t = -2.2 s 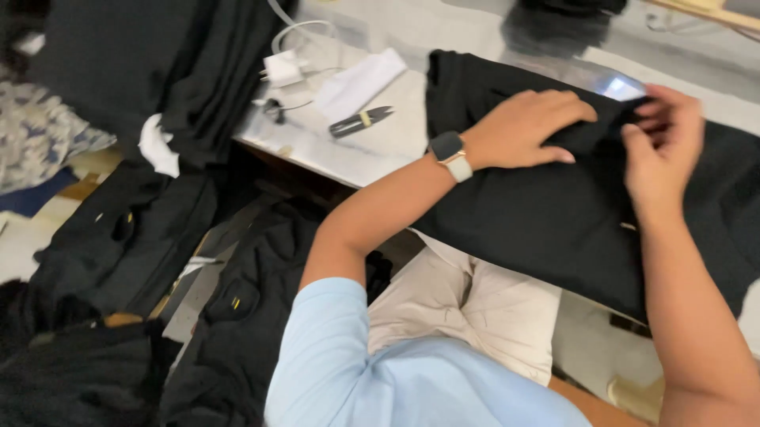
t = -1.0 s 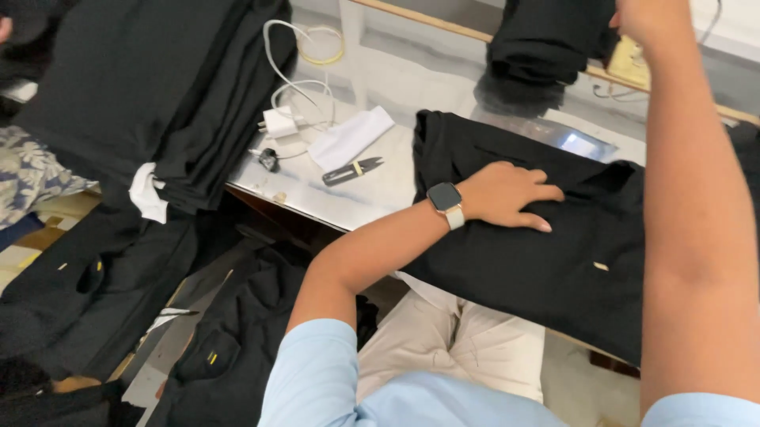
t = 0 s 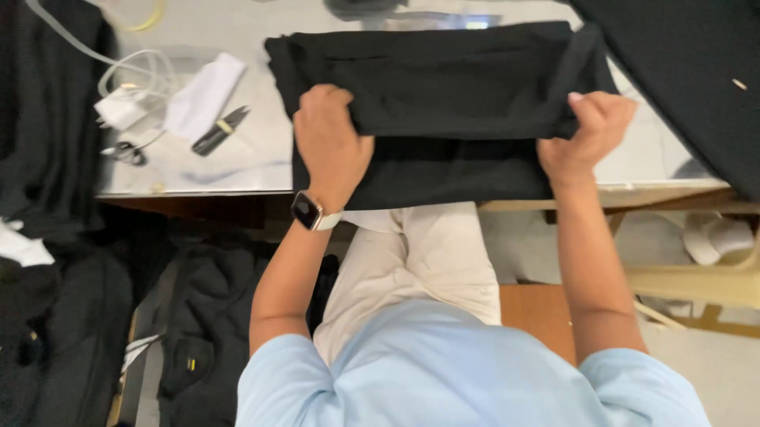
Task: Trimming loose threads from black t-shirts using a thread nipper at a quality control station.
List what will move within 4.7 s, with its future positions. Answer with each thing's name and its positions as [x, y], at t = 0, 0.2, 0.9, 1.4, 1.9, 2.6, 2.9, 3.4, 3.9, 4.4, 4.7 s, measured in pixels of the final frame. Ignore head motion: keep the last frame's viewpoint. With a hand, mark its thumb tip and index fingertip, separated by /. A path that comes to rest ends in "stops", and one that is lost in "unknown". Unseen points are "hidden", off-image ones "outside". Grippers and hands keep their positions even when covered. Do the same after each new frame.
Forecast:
black t-shirt: [439, 107] [437, 108] [436, 108] [440, 111] [440, 111] [430, 114] [430, 115] [427, 117] [436, 122] [436, 125] [432, 115]
black thread nipper with yellow band: [221, 130] [221, 130] [221, 130] [221, 130] [221, 130] [221, 130] [221, 130] [221, 130] [221, 130] [220, 106] [406, 137]
left hand: [363, 112]/[352, 106] [351, 118]/[340, 115] [348, 121]/[335, 123] [345, 137]/[333, 135] [344, 140]/[337, 139] [352, 128]/[368, 149] [344, 121]/[364, 156] [338, 128]/[350, 160] [318, 129]/[296, 120] [227, 114]/[215, 109] [396, 142]/[397, 132]
right hand: [556, 112]/[574, 96] [543, 106]/[578, 109] [528, 122]/[580, 132] [560, 131]/[585, 133] [564, 131]/[584, 126] [534, 113]/[521, 123] [543, 111]/[525, 131] [496, 165]/[528, 156] [480, 163]/[487, 133] [425, 158]/[423, 158] [413, 159]/[412, 144]

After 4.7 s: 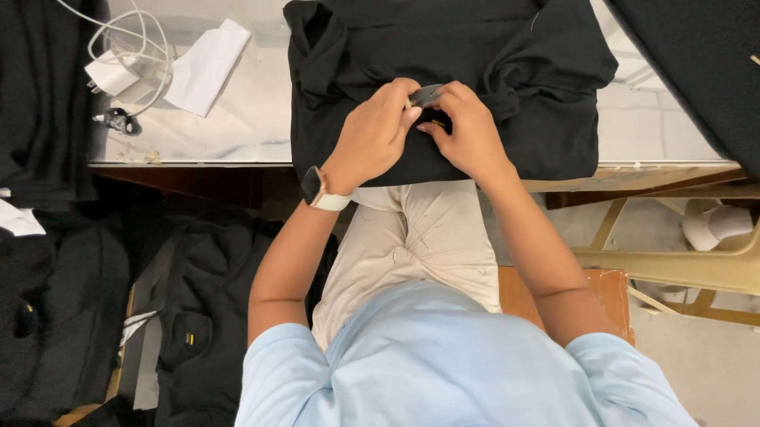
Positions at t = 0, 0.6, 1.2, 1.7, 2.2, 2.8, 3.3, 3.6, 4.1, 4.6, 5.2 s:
black thread nipper with yellow band: [418, 98] [403, 100] [405, 106] [407, 108] [422, 115] [426, 92] [462, 96] [462, 105] [473, 111] [455, 112] [496, 124]
left hand: [408, 103]/[408, 94] [415, 109]/[396, 105] [415, 113]/[397, 109] [414, 116]/[398, 111] [418, 120]/[405, 113] [445, 107]/[423, 97] [457, 118]/[448, 103] [474, 120]/[456, 108] [474, 118]/[462, 112] [454, 128]/[449, 111] [469, 111]/[488, 114]
right hand: [424, 125]/[424, 108] [440, 107]/[439, 111] [442, 104]/[440, 112] [429, 115]/[428, 117] [437, 105]/[439, 114] [531, 87]/[526, 106] [489, 108]/[485, 112] [498, 103]/[497, 110] [520, 94]/[513, 102] [485, 125]/[483, 110] [501, 125]/[498, 126]

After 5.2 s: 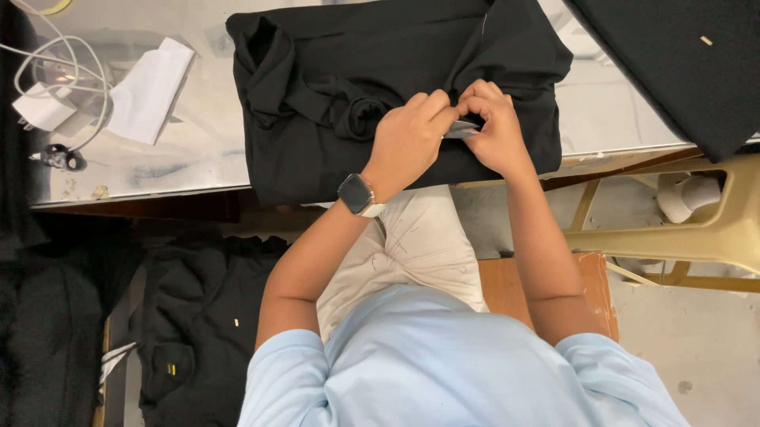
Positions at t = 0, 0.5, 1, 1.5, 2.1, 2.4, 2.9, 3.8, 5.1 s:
black thread nipper with yellow band: [456, 128] [458, 120] [439, 113] [438, 114] [433, 107] [433, 107] [442, 122] [425, 128] [444, 160]
left hand: [428, 116]/[446, 118] [450, 117]/[451, 116] [447, 123]/[436, 109] [451, 122]/[431, 115] [442, 113]/[429, 112] [441, 114]/[429, 114] [450, 129]/[437, 121] [428, 142]/[429, 127] [430, 146]/[430, 155]
right hand: [463, 127]/[460, 128] [443, 128]/[460, 127] [443, 131]/[454, 115] [480, 99]/[474, 113] [459, 135]/[469, 123] [457, 129]/[454, 125] [475, 107]/[471, 123] [448, 146]/[457, 122] [476, 136]/[473, 134]

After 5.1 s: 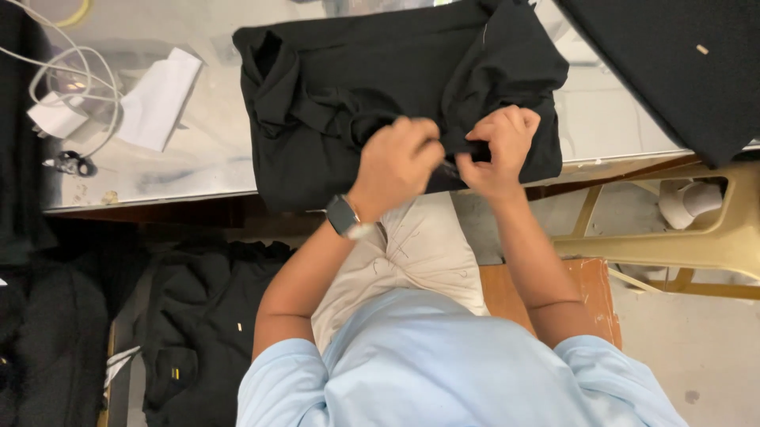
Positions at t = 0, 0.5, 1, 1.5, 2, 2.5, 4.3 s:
black t-shirt: [401, 101] [407, 115] [408, 115] [400, 109] [406, 103] [400, 117] [404, 106]
black thread nipper with yellow band: [443, 164] [365, 114] [393, 95] [372, 173] [405, 166] [326, 159] hidden
left hand: [429, 150]/[429, 158] [366, 86]/[369, 103] [374, 84]/[391, 86] [400, 169]/[366, 166] [401, 170]/[402, 149] [368, 152]/[367, 134] unknown
right hand: [475, 140]/[472, 139] [458, 137]/[465, 144] [464, 143]/[439, 134] [477, 153]/[471, 138] [432, 177]/[424, 179] [422, 138]/[406, 130] [597, 56]/[616, 27]

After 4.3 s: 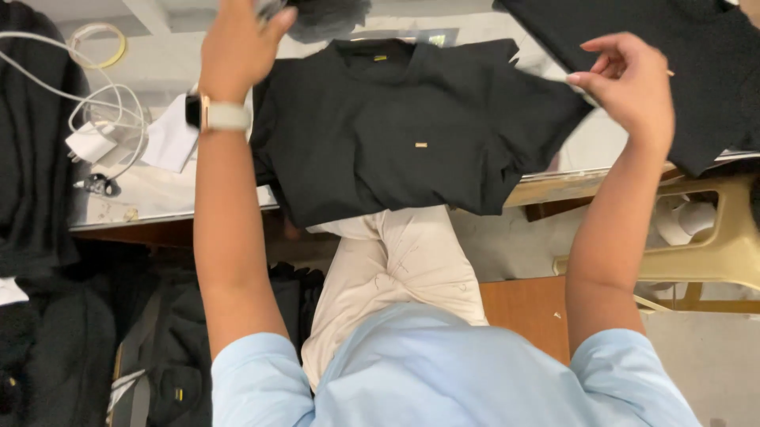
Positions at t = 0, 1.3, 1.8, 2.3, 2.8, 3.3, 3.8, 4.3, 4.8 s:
black t-shirt: [404, 128] [389, 124] [392, 131] [390, 131] [385, 129] [385, 129] [381, 130] [397, 127] [362, 115]
right hand: [572, 78]/[586, 54] [480, 113]/[474, 87] [446, 136]/[436, 130] [430, 178]/[428, 164] [475, 163]/[467, 155] [470, 161]/[467, 159] [526, 154]/[540, 146] [336, 67]/[349, 28] [365, 52]/outside

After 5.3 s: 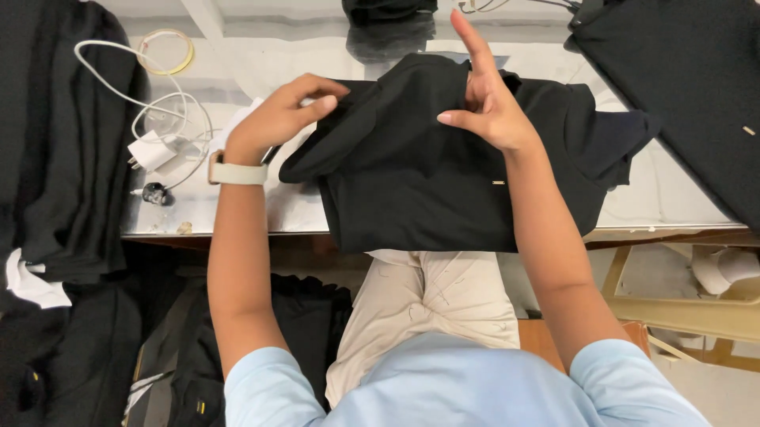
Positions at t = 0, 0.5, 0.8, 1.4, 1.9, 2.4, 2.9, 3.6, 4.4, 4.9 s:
black t-shirt: [451, 160] [441, 149] [442, 160] [448, 162] [445, 158] [474, 163] [469, 161] stops
left hand: [333, 99]/[347, 97] [287, 68]/[280, 63] [317, 73]/[278, 84] [317, 77]/[300, 46] [338, 71]/[303, 16] [449, 115]/[447, 94] [462, 119]/[470, 118] [448, 202]/[448, 182] [434, 215]/[438, 220] [432, 214]/[433, 221]
right hand: [437, 114]/[455, 20] [446, 70]/[488, 6] [404, 117]/[412, 119] [372, 147]/[400, 78] [416, 90]/[432, 57] [497, 220]/[468, 185] [508, 176]/[497, 175] [514, 165]/[502, 166] [519, 209]/[539, 223] [507, 208]/[533, 201]

